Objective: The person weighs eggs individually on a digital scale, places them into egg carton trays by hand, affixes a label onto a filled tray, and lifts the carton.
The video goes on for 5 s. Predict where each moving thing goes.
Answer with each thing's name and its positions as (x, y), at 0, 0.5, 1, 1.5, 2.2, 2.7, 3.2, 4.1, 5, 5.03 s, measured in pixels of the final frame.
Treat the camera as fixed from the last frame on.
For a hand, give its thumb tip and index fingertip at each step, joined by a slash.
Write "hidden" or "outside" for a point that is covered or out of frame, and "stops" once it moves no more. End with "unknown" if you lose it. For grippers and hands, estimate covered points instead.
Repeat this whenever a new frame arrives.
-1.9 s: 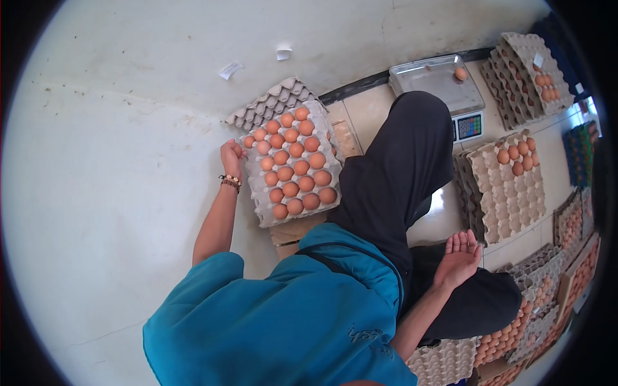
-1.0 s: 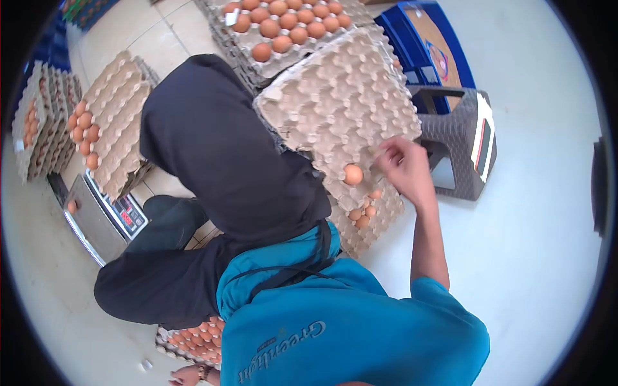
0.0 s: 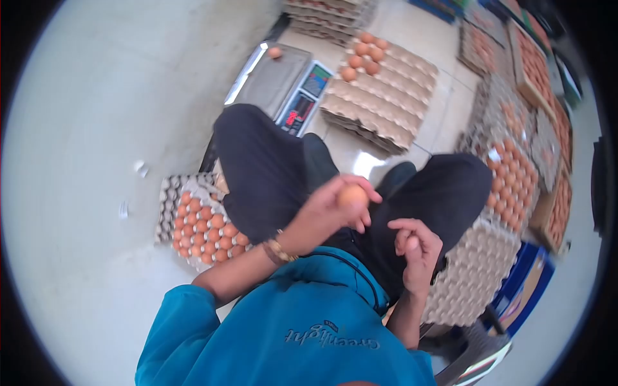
brown egg: (352, 199) (185, 197) (172, 262) (189, 262) (182, 217) hidden hidden hidden hidden hidden
brown egg: (275, 53) (275, 53) (275, 53) (275, 53) (275, 53) (276, 51) (283, 40) (387, 71) (407, 96) (407, 96)
bunch of empty cardboard egg trays: (471, 273) (471, 273) (471, 273) (471, 273) (471, 273) (471, 273) (471, 273) (471, 273) (482, 278) (488, 280)
left hand: (349, 202)/(368, 189) (180, 199)/(187, 177) (176, 259)/(171, 258) (196, 264)/(186, 258) (171, 154)/(173, 161) (270, 57)/(275, 44) (280, 35)/(287, 38) (368, 85)/(377, 76) (349, 93)/(355, 78) (349, 93)/(355, 77)
right hand: (403, 235)/(394, 228) (375, 155)/(359, 164) (374, 152)/(359, 161) (375, 153)/(361, 161) (364, 167)/(366, 167) (362, 159)/(365, 145) (362, 153)/(365, 141) (452, 227)/(461, 214) (454, 299)/(483, 304) (457, 302)/(485, 307)

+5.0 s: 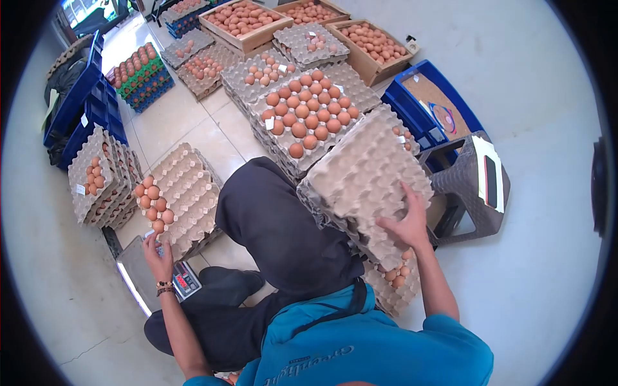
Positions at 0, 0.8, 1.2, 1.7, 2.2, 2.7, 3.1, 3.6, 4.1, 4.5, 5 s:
bunch of empty cardboard egg trays: (372, 180) (374, 178) (382, 182) (394, 173) (370, 187) (376, 188) (386, 187) (407, 191) (459, 180) (454, 175) (381, 181)
empty grey egg tray: hidden hidden hidden hidden hidden hidden hidden (362, 170) (363, 181) (365, 183) (340, 144)
left hand: (165, 243)/(156, 231) (164, 226)/(153, 211) (348, 162)/(332, 143) (371, 150)/(350, 128) (335, 170)/(320, 157) (356, 185)/(335, 157) (377, 194)/(350, 161) (347, 146)/(338, 153) (331, 169)/(320, 160) (341, 161)/(336, 156) (338, 168)/(337, 158)
right hand: (381, 221)/(405, 184) (375, 213)/(399, 181) (405, 211)/(416, 209) (416, 209)/(425, 206) (389, 225)/(411, 218) (400, 222)/(408, 212) (407, 227)/(411, 217) (416, 225)/(410, 220) (442, 215)/(433, 202) (450, 213)/(441, 201) (416, 213)/(413, 206)

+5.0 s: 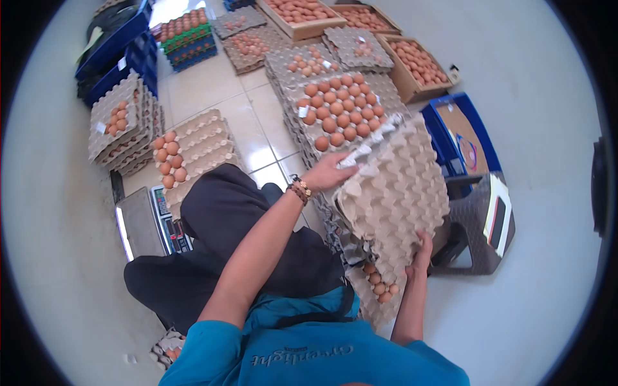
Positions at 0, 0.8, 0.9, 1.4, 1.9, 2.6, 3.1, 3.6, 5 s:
bunch of empty cardboard egg trays: (396, 193) (379, 196) (377, 198) (363, 187) stops
left hand: (360, 168)/(361, 158) (324, 116)/(324, 115) (273, 96)/(279, 86) (107, 267)/(108, 244) (138, 249)/(144, 236) (165, 241)/(168, 228) (156, 278)/(155, 263) (143, 385)/outside outside
right hand: (421, 232)/(419, 225) (408, 230)/(415, 224) (419, 230)/(434, 227) (371, 330)/(368, 331) (357, 337)/(348, 343) (354, 323)/(349, 319) (319, 286)/(314, 276) (313, 288)/(308, 274) (281, 291)/(286, 287)

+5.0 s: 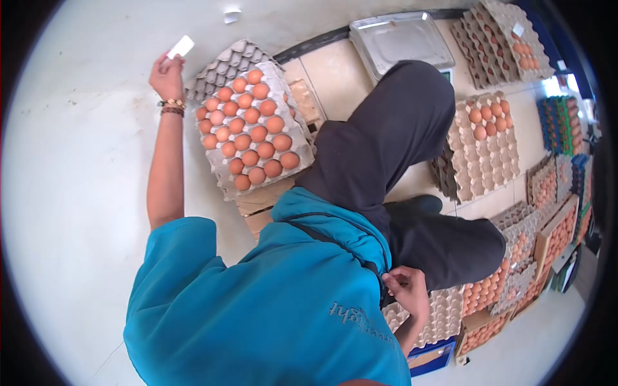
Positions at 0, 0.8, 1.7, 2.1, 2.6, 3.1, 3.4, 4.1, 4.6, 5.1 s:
white paper label: (181, 47) (215, 116) (234, 125) stops
left hand: (179, 55)/(172, 53) (212, 118)/(212, 112) (232, 127)/(219, 125) (207, 115)/(199, 123) (197, 144)/(210, 147) (200, 143)/(216, 141) (198, 141)/(219, 141) (199, 145)/(209, 141) (200, 147)/(214, 145) (196, 140)/(221, 141)
right hand: (387, 275)/(390, 277) (419, 187)/(419, 185) (423, 183)/(422, 183) (432, 178)/(432, 172) (284, 91)/(299, 90) (284, 97)/(297, 104) (278, 102)/(300, 107) (272, 103)/(295, 105) (272, 105)/(291, 102) (279, 96)/(295, 106)

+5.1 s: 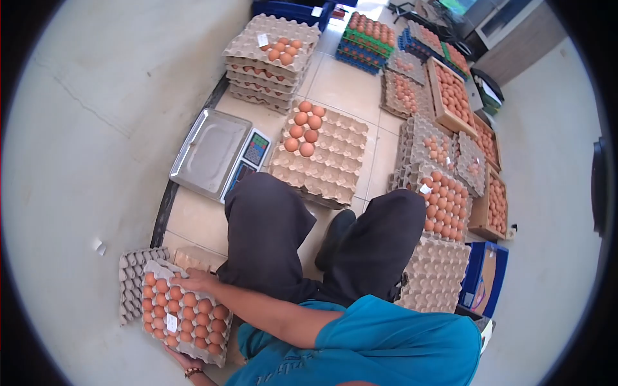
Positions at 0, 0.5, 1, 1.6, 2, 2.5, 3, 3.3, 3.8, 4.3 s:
brown egg: (171, 341) (171, 341) (161, 341) (138, 329) (140, 331) (322, 303) (423, 126) (445, 92) (529, 24) hidden
white paper label: (172, 322) (172, 322) (163, 323) (150, 310) (159, 313) (348, 236) (429, 142) (451, 131) (578, 177) hidden
grey tray filled with eggs: (185, 313) (186, 315) (177, 313) (175, 303) (208, 307) (350, 247) (422, 166) (451, 158) (573, 186) hidden
left hand: (162, 346)/(178, 333) (159, 335)/(170, 324) (151, 344)/(162, 332) (130, 336)/(136, 316) (117, 321)/(105, 297) (167, 214)/(160, 164) (343, 96)/(341, 94) (349, 69)/(348, 84) outside/(416, 21) unknown
right hand: (172, 281)/(190, 274) (172, 283)/(189, 275) (171, 288)/(177, 273) (185, 289)/(187, 262) (262, 324)/(233, 265) (453, 276)/(416, 227) (474, 183)/(448, 174) (504, 179)/(478, 170) unknown

